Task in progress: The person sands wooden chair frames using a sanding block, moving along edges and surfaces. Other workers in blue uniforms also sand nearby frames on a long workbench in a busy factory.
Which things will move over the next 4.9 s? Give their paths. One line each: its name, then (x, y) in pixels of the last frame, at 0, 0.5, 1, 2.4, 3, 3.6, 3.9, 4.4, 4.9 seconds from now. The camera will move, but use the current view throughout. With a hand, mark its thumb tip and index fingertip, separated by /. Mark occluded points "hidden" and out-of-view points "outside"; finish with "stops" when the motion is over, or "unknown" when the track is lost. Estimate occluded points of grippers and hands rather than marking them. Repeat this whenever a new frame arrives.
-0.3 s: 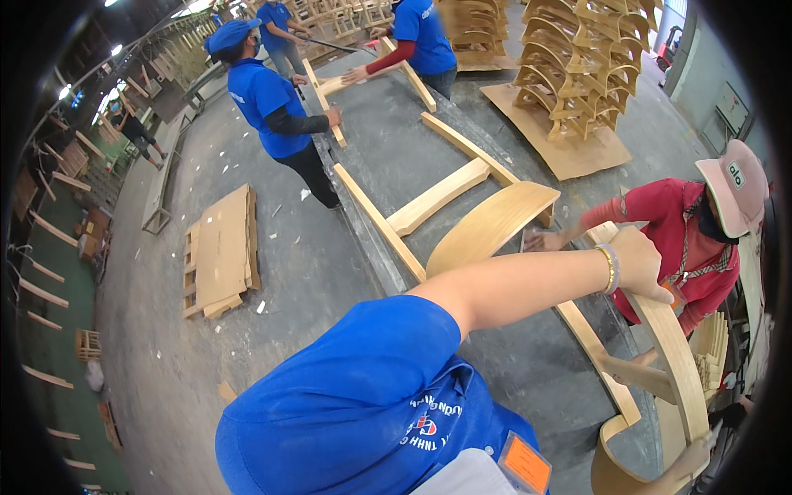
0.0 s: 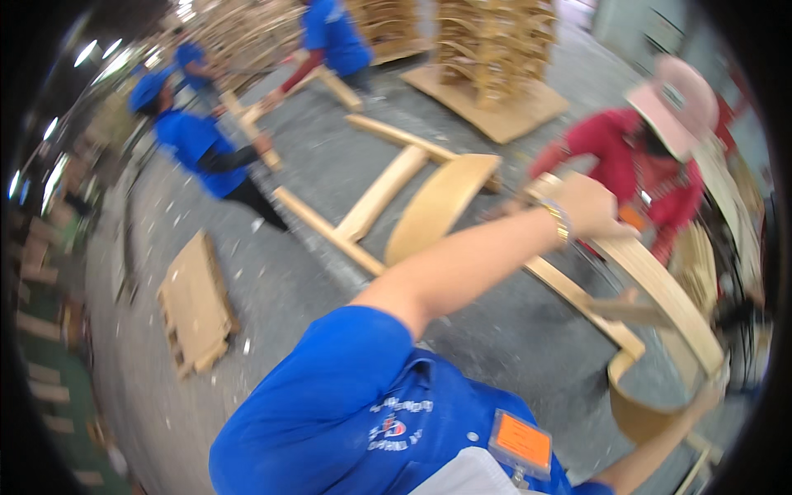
grey-white sanding pad: (721, 376) (719, 362) (721, 361) (628, 242) (629, 236) (632, 250) (628, 241) (630, 242) (678, 290)
wooden chair frame with curved backrest: (629, 313) (648, 326) (651, 326) (645, 325) (647, 320) (654, 319) (647, 319) (650, 327) (668, 334)
left hand: (628, 239)/(591, 220) (636, 242)/(592, 223) (635, 243)/(600, 222) (578, 225)/(587, 194) (587, 228)/(596, 199) (588, 241)/(597, 208) (592, 243)/(603, 209) (599, 239)/(606, 208) (594, 235)/(601, 202)
right hand: (719, 368)/(728, 352) (711, 376)/(721, 361) (716, 368)/(722, 354) (605, 245)/(607, 214) (609, 254)/(612, 219) (614, 265)/(621, 237) (605, 257)/(614, 221) (609, 251)/(614, 217) (660, 300)/(671, 274)

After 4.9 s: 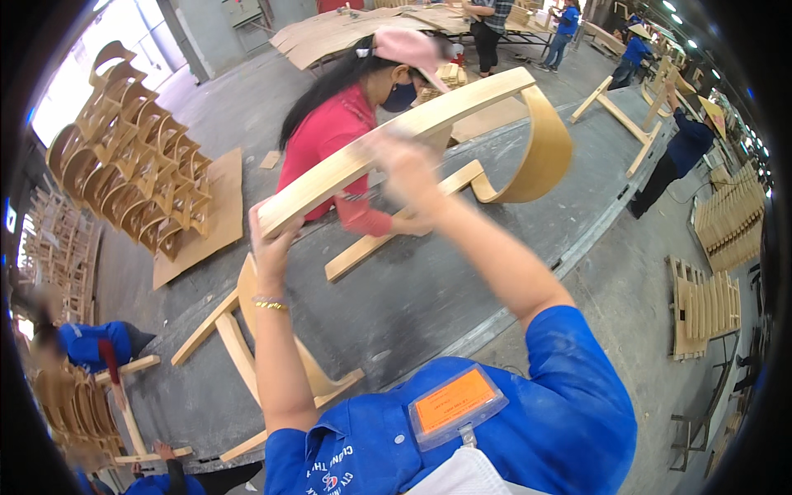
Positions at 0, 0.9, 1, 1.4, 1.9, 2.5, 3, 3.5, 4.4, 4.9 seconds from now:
grey-white sanding pad: (386, 136) (478, 93) (507, 80) (447, 104) (308, 180) (305, 194) (518, 76) (500, 92) (373, 180) (462, 200)
left hand: (301, 222)/(276, 203) (288, 229)/(268, 208) (291, 232)/(271, 210) (302, 218)/(279, 200) (315, 210)/(291, 193) (312, 206)/(290, 189) (311, 217)/(285, 201) (315, 210)/(289, 193) (308, 199)/(306, 183) (294, 199)/(295, 192)
right hand: (388, 161)/(367, 143) (484, 104)/(465, 87) (511, 89)/(497, 75) (444, 112)/(436, 90) (315, 213)/(284, 202) (305, 218)/(278, 202) (526, 84)/(512, 71) (498, 99)/(493, 81) (372, 177)/(364, 169) (470, 191)/(464, 184)

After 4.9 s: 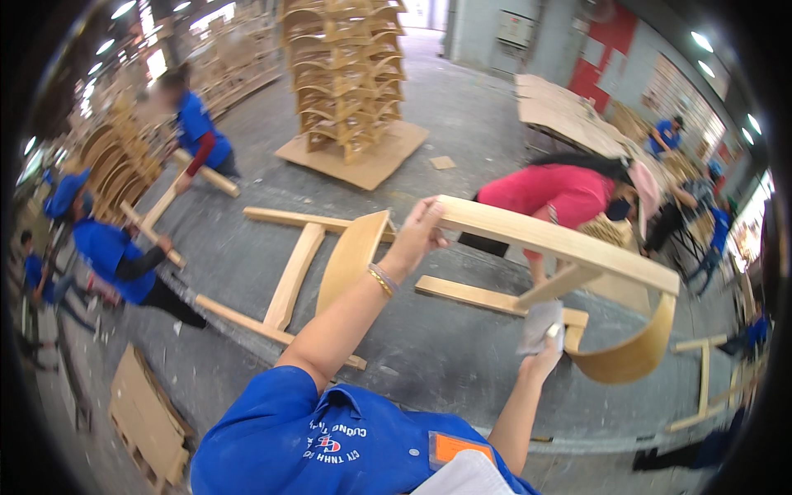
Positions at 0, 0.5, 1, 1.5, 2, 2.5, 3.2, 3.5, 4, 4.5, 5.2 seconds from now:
grey-white sanding pad: (541, 327) (381, 360) (392, 292) (411, 293) (413, 309) (383, 303) (338, 294) (319, 289) (341, 298) (363, 300) (370, 301)
wooden chair frame with curved backrest: (559, 283) (542, 293) stops
left hand: (439, 206)/(444, 203) (368, 323)/(373, 316) (246, 474)/(244, 475) (245, 432)/(245, 431) (201, 378)/(201, 380) (221, 335)/(224, 334) (225, 297)/(230, 302) (216, 294)/(221, 296) (198, 353)/(198, 356) (203, 334)/(204, 337) (202, 344)/(203, 347)
right hand: (552, 326)/(554, 318) (383, 355)/(383, 353) (397, 274)/(399, 272) (412, 279)/(429, 285) (412, 291)/(417, 288) (278, 268)/(283, 268) (278, 257)/(281, 260) (310, 263)/(311, 265) (342, 287)/(353, 297) (368, 291)/(381, 308) (374, 294)/(388, 312)

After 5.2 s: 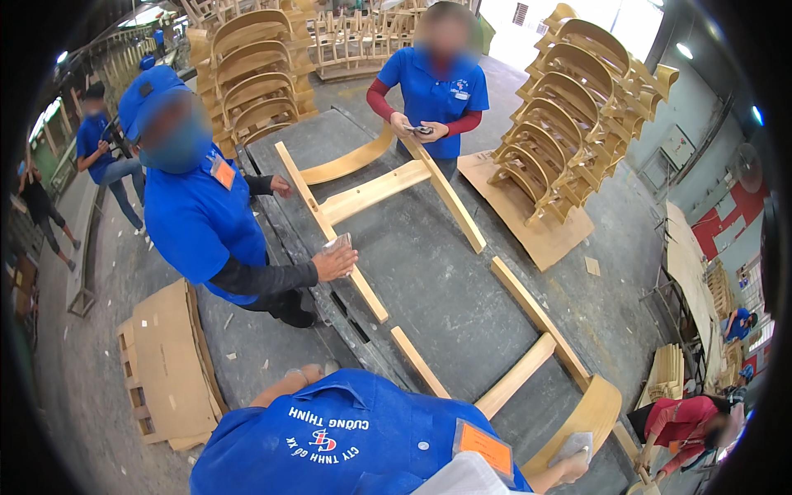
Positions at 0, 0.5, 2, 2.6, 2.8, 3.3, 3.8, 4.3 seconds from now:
grey-white sanding pad: (573, 447) (573, 450) (572, 454) (554, 434) (436, 418) (353, 449) (422, 459) (529, 460)
left hand: (325, 381)/(321, 379) (333, 381)/(328, 379) (335, 405)/(332, 400) (370, 412)/(370, 404) (384, 404)/(392, 402) (350, 434)/(359, 428) (405, 438)/(402, 438) (435, 421)/(452, 398)
right hand: (586, 449)/(580, 460) (587, 450)/(580, 462) (585, 455)/(579, 468) (553, 431)/(557, 429) (445, 412)/(444, 403) (364, 439)/(352, 428) (431, 457)/(431, 442) (517, 470)/(536, 452)

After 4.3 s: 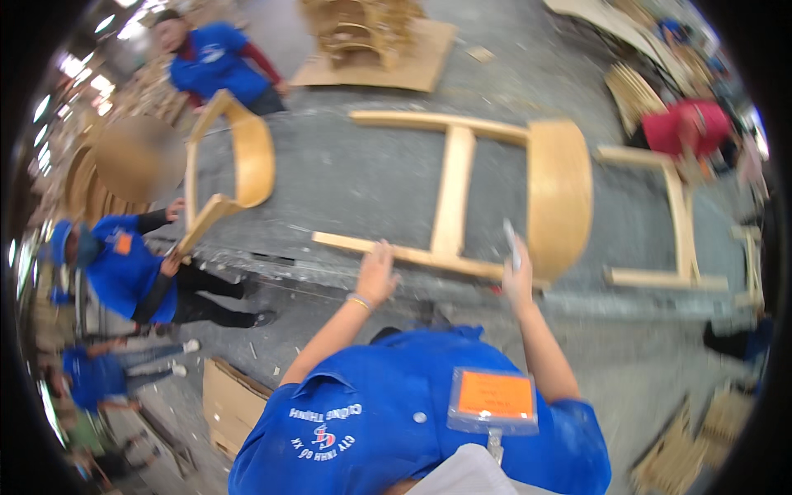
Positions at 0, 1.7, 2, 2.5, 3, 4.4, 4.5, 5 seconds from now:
grey-white sanding pad: (511, 245) (458, 259) (381, 247) (435, 253) (407, 242) (553, 250) (594, 238) (577, 222)
left hand: (396, 275)/(390, 245) (346, 257)/(340, 238) (334, 238)/(341, 240) (327, 237)/(342, 244) (323, 239)/(335, 242) (377, 258)/(369, 245) (377, 258)/(370, 244) (362, 254)/(355, 241)
right hand: (510, 263)/(509, 231) (445, 269)/(449, 239) (356, 249)/(354, 227) (417, 259)/(420, 235) (385, 251)/(381, 228) (556, 250)/(562, 241) (598, 237)/(610, 229) (580, 207)/(577, 198)

